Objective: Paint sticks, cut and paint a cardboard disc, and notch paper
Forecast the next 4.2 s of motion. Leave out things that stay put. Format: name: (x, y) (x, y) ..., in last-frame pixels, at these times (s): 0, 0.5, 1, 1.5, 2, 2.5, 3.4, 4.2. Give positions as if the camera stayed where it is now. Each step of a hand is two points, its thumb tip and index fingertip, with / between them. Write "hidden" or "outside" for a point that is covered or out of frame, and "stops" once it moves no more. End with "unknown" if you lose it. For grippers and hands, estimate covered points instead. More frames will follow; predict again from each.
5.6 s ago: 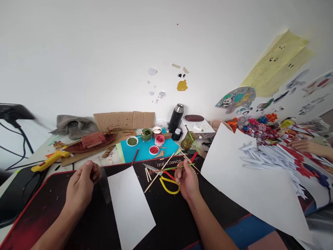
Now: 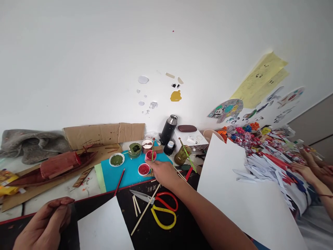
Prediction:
bunch of short wooden sticks: (136, 205) (136, 205) (136, 205) (136, 205) (135, 209) (139, 206) (149, 187) (146, 186)
right hand: (154, 168)/(145, 161) (157, 167)/(153, 157) (167, 176)/(162, 174) (166, 179)/(160, 178) (169, 179)/(163, 178) (170, 179)/(164, 178) (166, 183)/(161, 181) (167, 178)/(161, 176)

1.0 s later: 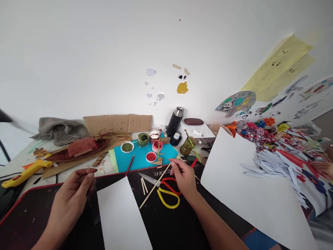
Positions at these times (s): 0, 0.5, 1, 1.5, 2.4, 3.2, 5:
bunch of short wooden sticks: (144, 185) (144, 185) (143, 189) (147, 186) (156, 172) (153, 171) (153, 171)
left hand: (98, 169)/(95, 172) (136, 178)/(140, 180) (138, 184)/(140, 188) (139, 183)/(141, 191) (152, 170)/(152, 173) (133, 165)/(132, 165) (95, 185)/(99, 183)
right hand: (172, 162)/(168, 161) (171, 165)/(166, 164) (174, 165)/(169, 164) (175, 164)/(169, 164) (172, 168)/(166, 167) (172, 165)/(167, 163) (162, 160)/(161, 157)

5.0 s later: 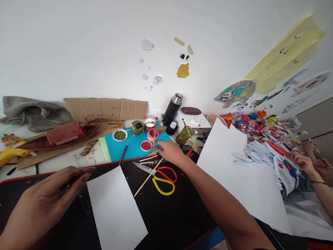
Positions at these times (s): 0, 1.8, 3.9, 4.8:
small brown cardboard piece: (156, 151) (156, 159) stops
left hand: (82, 177)/(86, 174) (101, 182)/(107, 171) unknown
right hand: (157, 149)/(155, 146) (158, 154)/(155, 154) (213, 186)/(198, 193) (213, 181)/(205, 183)

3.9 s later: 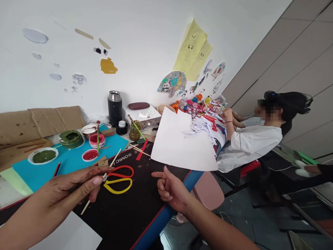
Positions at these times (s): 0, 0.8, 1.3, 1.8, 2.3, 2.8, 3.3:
large red and white paper sheets: (183, 144) (183, 144) (182, 143) (184, 141) (181, 131) (171, 126) (171, 117)
right hand: (163, 164)/(153, 176) (169, 160)/(161, 164) (168, 155)/(162, 159) (165, 149)/(166, 155) (169, 151)/(173, 157) (154, 155)/(161, 169) (159, 150)/(156, 163)

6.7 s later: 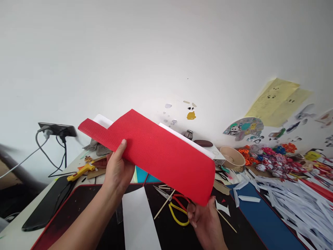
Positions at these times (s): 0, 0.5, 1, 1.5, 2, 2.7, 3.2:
large red and white paper sheets: (156, 154) (174, 160) (185, 163) (183, 164) (184, 163) (187, 166) (189, 166)
left hand: (128, 138)/(125, 136) (147, 156)/(145, 148) (95, 167)/(114, 150) (106, 177)/(106, 179) (109, 173)/(110, 175) (114, 170)/(108, 178) (116, 169)/(119, 167)
right hand: (213, 193)/(191, 193) (199, 183)/(185, 184) (205, 178)/(198, 178) (205, 178)/(200, 174) (205, 176)/(201, 174) (208, 179)/(201, 178) (209, 182)/(201, 181)

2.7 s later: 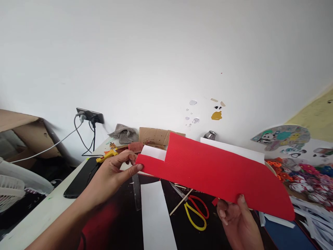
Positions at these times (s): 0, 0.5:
left hand: (142, 163)/(135, 168) (144, 161)/(145, 160)

